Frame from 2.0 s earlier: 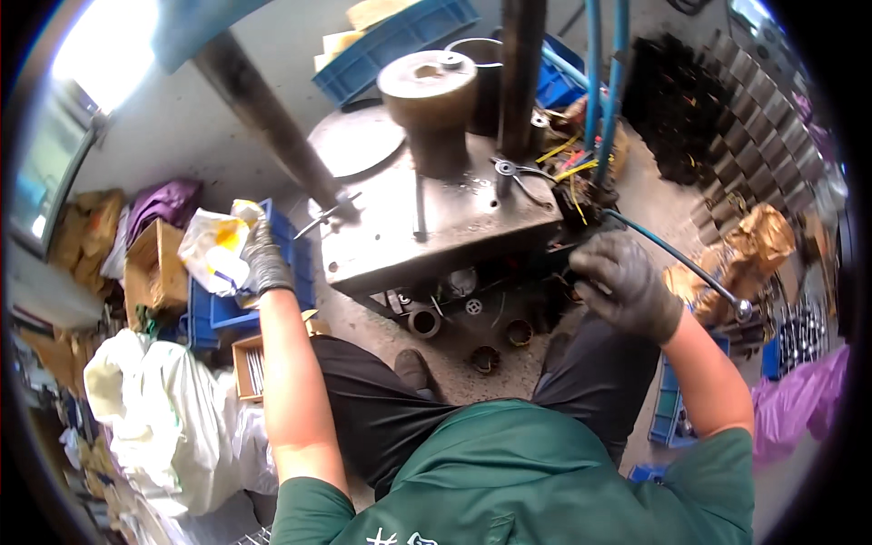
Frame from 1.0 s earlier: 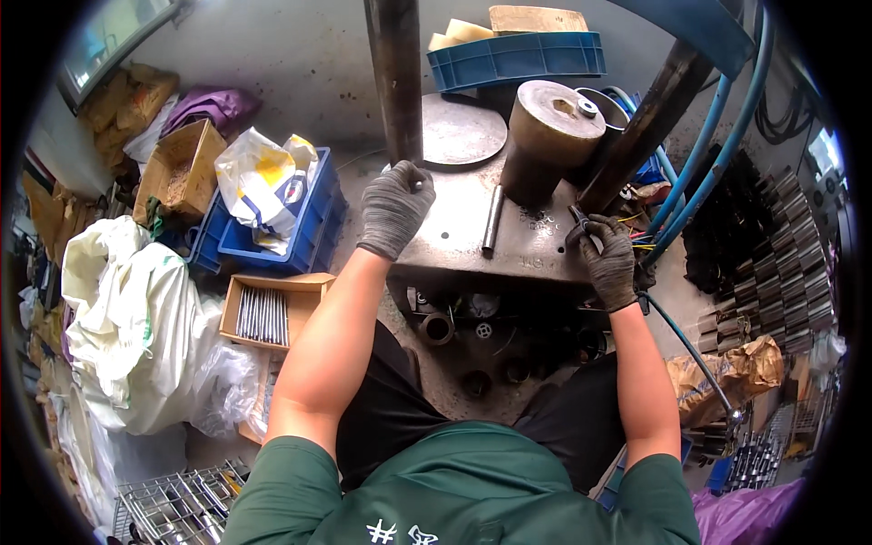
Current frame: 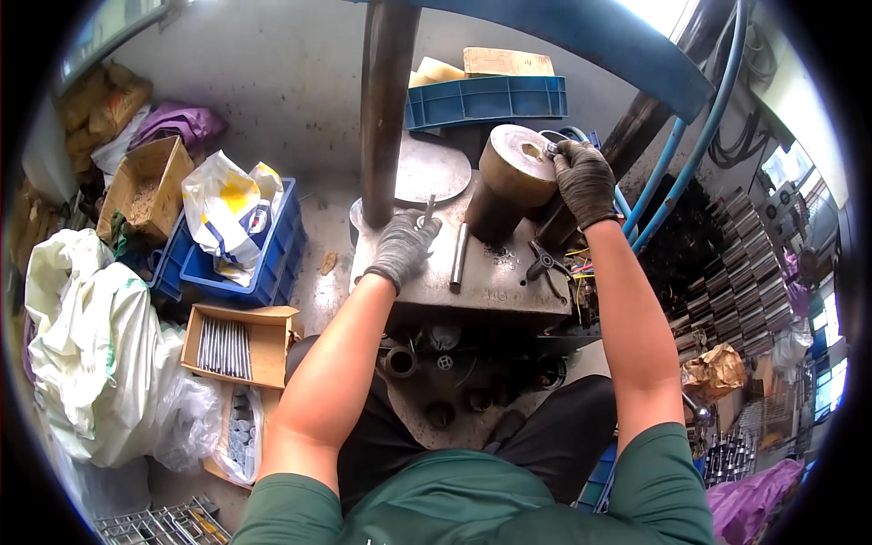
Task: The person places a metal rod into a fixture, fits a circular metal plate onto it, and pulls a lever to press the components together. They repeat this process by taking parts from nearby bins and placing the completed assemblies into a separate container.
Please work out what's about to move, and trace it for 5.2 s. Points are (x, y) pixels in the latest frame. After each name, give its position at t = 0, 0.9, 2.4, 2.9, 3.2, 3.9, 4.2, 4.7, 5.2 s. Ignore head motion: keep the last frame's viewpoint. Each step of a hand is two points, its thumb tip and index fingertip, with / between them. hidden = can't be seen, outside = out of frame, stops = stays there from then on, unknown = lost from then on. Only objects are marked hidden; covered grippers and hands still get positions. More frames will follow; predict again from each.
metal rod with circular plate: (426, 215) (401, 224) (523, 110) (536, 112) (539, 112) (540, 112) (536, 107) (542, 114) (532, 106)
blue lever with ball knob: (659, 369) (659, 369) (659, 369) (645, 364) (634, 373) (636, 374) (635, 370) (646, 364) (673, 308)
left hand: (442, 224)/(431, 223) (426, 244)/(423, 210) (552, 137)/(546, 105) (564, 140)/(559, 121) (561, 141)/(550, 111) (566, 141)/(559, 118) (563, 137)/(555, 109) (571, 140)/(560, 110) (559, 134)/(555, 118)
right hand: (563, 157)/(564, 150) (521, 347)/(518, 334) (589, 401)/(588, 374) (650, 415)/(653, 400) (632, 438)/(635, 433) (636, 439)/(635, 425) (638, 437)/(636, 423) (666, 405)/(669, 389) (720, 257)/(725, 243)

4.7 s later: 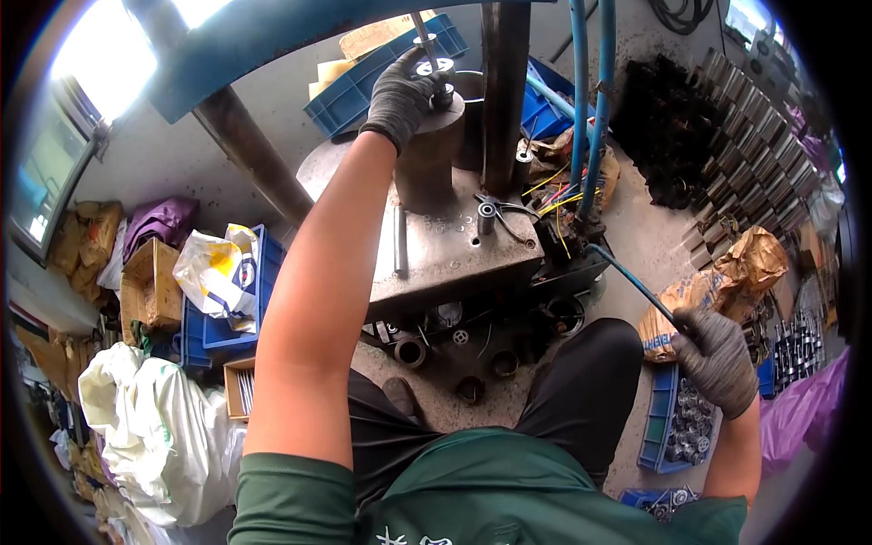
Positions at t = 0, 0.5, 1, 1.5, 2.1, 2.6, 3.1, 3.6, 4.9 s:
metal rod with circular plate: (432, 60) (420, 58) (419, 62) (433, 61) (407, 58) (407, 60) (408, 60) (414, 60) (416, 59)
blue lever with ball knob: (646, 292) (658, 212) (653, 270) (662, 282) (657, 279) (656, 277) (656, 279) (644, 297) (647, 302)
left hand: (454, 74)/(434, 49) (443, 74)/(435, 59) (441, 76)/(434, 59) (445, 83)/(442, 69) (440, 88)/(423, 67) (431, 87)/(420, 62) (431, 74)/(425, 63) stops
right hand: (681, 340)/(682, 318) (691, 127)/(692, 107) (705, 280)/(710, 259) (696, 314)/(703, 293) (696, 313)/(701, 291) (696, 314)/(702, 292) (696, 318)/(702, 294) (665, 383)/(663, 362) (666, 391)/(663, 375)

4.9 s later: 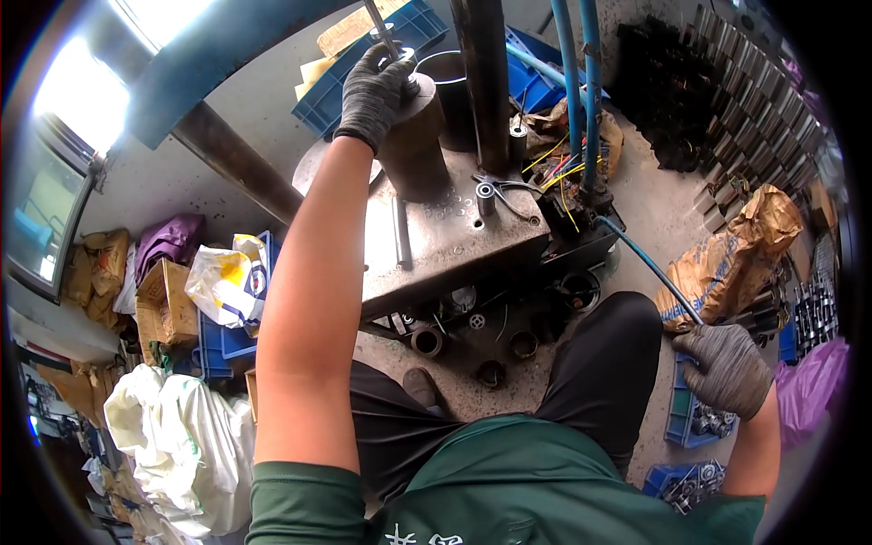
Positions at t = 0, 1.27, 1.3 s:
blue lever with ball knob: (659, 272) (665, 250) (657, 256)
right hand: (685, 366)/(681, 349) (704, 255)/(700, 225) (696, 302)/(692, 276)

